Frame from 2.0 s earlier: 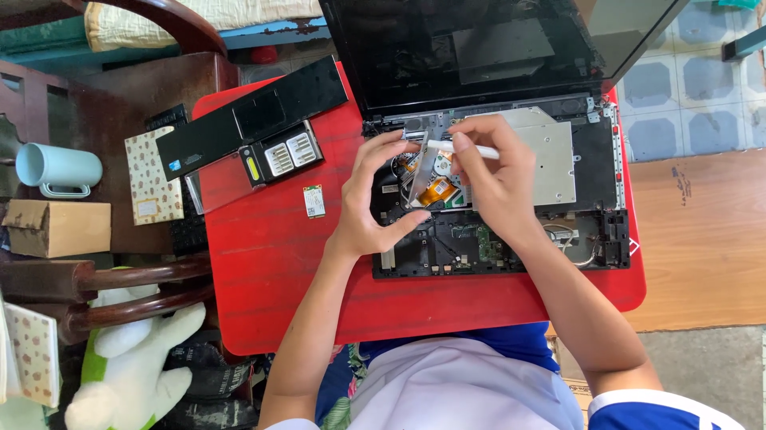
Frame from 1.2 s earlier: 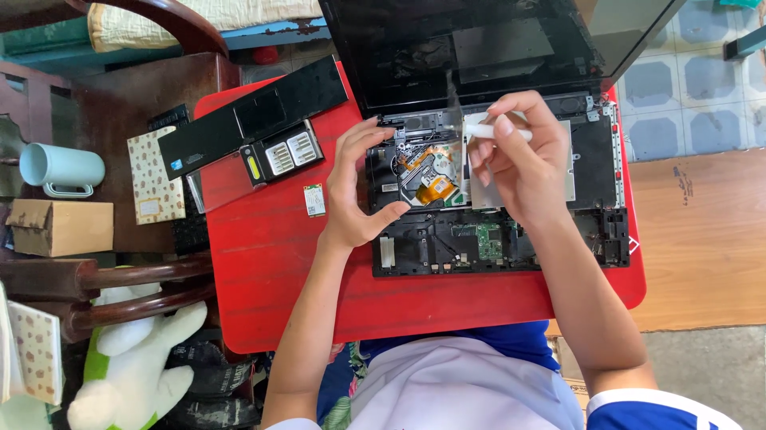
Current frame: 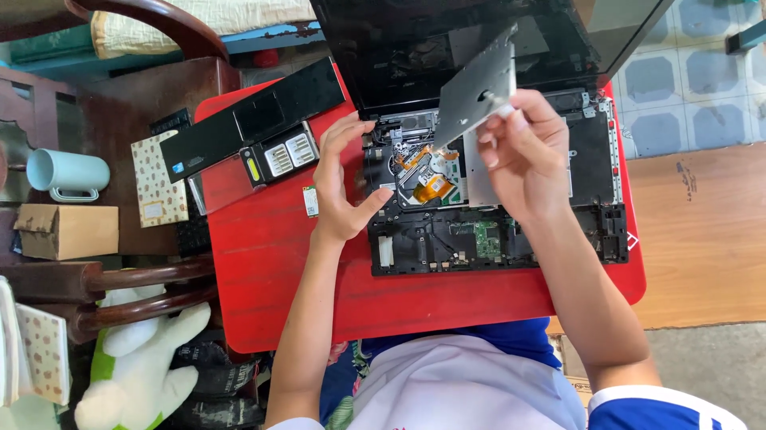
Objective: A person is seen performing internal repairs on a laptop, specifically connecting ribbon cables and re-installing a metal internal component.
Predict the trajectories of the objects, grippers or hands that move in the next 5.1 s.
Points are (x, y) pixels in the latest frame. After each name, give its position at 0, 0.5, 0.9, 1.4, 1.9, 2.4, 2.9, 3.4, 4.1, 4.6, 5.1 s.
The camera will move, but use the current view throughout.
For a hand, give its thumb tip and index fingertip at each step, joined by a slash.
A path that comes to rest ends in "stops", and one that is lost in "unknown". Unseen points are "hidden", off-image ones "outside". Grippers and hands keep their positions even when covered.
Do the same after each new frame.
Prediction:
square silver metal plate with a round hole: (476, 91) (592, 142) (529, 155) (488, 171) (505, 78) (526, 179) (467, 108) (580, 212) (471, 187) (443, 161) (535, 173)
white precision screwdriver: (503, 109) hidden hidden hidden (530, 104) hidden hidden hidden hidden hidden hidden
left hand: (394, 188)/(366, 129) (391, 185)/(364, 128) (388, 183)/(362, 126) (387, 181)/(360, 127) (381, 181)/(358, 127) stops
right hand: (512, 115)/(500, 103) (558, 124)/(544, 112) (520, 114)/(492, 123) (493, 131)/(474, 128) (536, 104)/(533, 107) (484, 166)/(476, 161) (506, 134)/(491, 132) (549, 185)/(539, 145) (502, 129)/(492, 148) (503, 140)/(486, 147) (510, 132)/(491, 119)

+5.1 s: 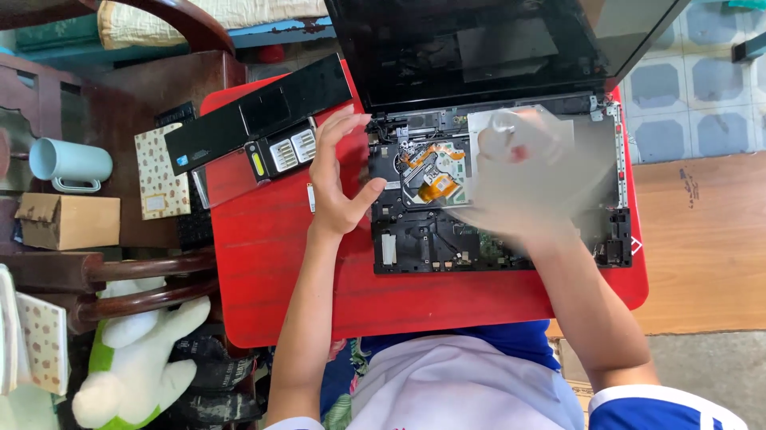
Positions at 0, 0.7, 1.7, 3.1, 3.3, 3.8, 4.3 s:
square silver metal plate with a round hole: (541, 177) (574, 114) (568, 130) (445, 183) (501, 130) (401, 176) (395, 180)
left hand: (388, 176)/(362, 122) (379, 175)/(361, 120) (381, 173)/(362, 120) (406, 190)/(376, 118) (423, 204)/(379, 119) (416, 190)/(380, 122) (419, 193)/(385, 123)
right hand: (518, 134)/(499, 121) (524, 142)/(511, 147) (519, 141)/(504, 153) (489, 145)/(479, 156) (477, 164)/(464, 151) (440, 168)/(427, 167) (434, 171)/(417, 170)

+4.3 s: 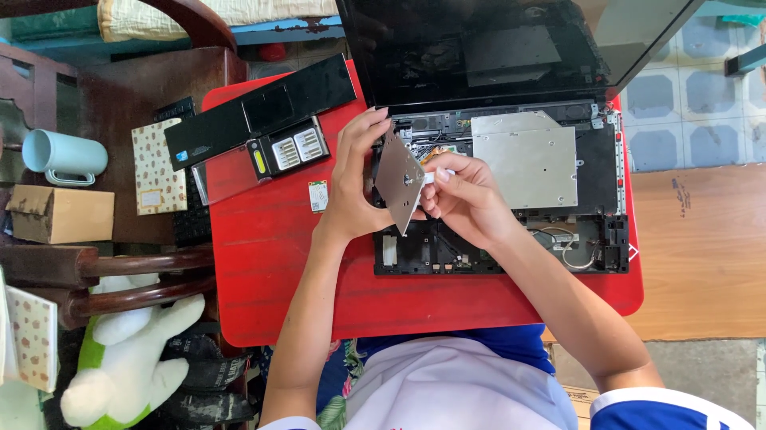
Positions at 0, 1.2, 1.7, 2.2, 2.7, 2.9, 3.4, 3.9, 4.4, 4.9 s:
square silver metal plate with a round hole: (400, 180) (377, 183) (390, 179) (396, 177) (400, 174) (403, 174) (416, 161) (484, 108) (437, 160) (435, 164)
white precision screwdriver: (433, 177) (460, 134) (517, 123) (479, 173) (456, 179) (445, 167) (471, 168) (548, 126) (495, 159) (489, 166)
left hand: (423, 194)/(393, 123) (427, 211)/(375, 121) (435, 209)/(393, 127) (439, 208)/(401, 127) (437, 205)/(405, 127) (435, 203)/(407, 125) (437, 204)/(404, 121) (410, 175)/(364, 106) (395, 160)/(379, 115) (401, 163)/(388, 120)
right hand: (438, 172)/(422, 170) (478, 132)/(465, 132) (512, 117)/(508, 112) (464, 153)/(459, 177) (444, 162)/(432, 182) (438, 158)/(421, 175) (447, 167)/(439, 175) (517, 113)/(509, 126) (470, 161)/(462, 170) (468, 169)/(465, 185)

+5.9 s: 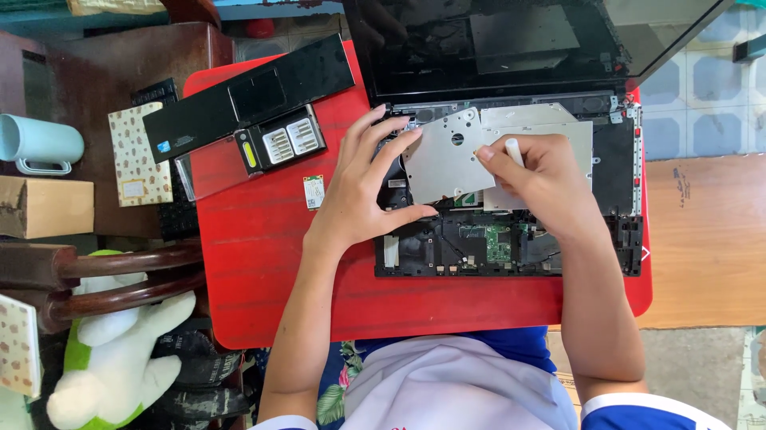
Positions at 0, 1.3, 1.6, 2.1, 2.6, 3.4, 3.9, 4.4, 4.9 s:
square silver metal plate with a round hole: (446, 156) (447, 158) (448, 161) (445, 159) (448, 161) (447, 168) (447, 177) stops
white precision screwdriver: (516, 158) (521, 147) (506, 154) (498, 163) (509, 156) (508, 159) (509, 160) (504, 153) (500, 154)
left hand: (443, 213)/(422, 132) (433, 204)/(411, 127) (434, 204)/(414, 131) (434, 202)/(415, 129) (436, 204)/(420, 131) (436, 208)/(417, 129) (433, 219)/(422, 135) (424, 217)/(411, 133) (433, 211)/(423, 149)
right hand: (486, 152)/(492, 180) (498, 138)/(490, 148) (494, 151)/(484, 145) (494, 171)/(478, 147) (504, 168)/(488, 141) (500, 169)/(485, 153) (489, 172)/(475, 140) (475, 177)/(477, 123) (468, 176)/(477, 120)

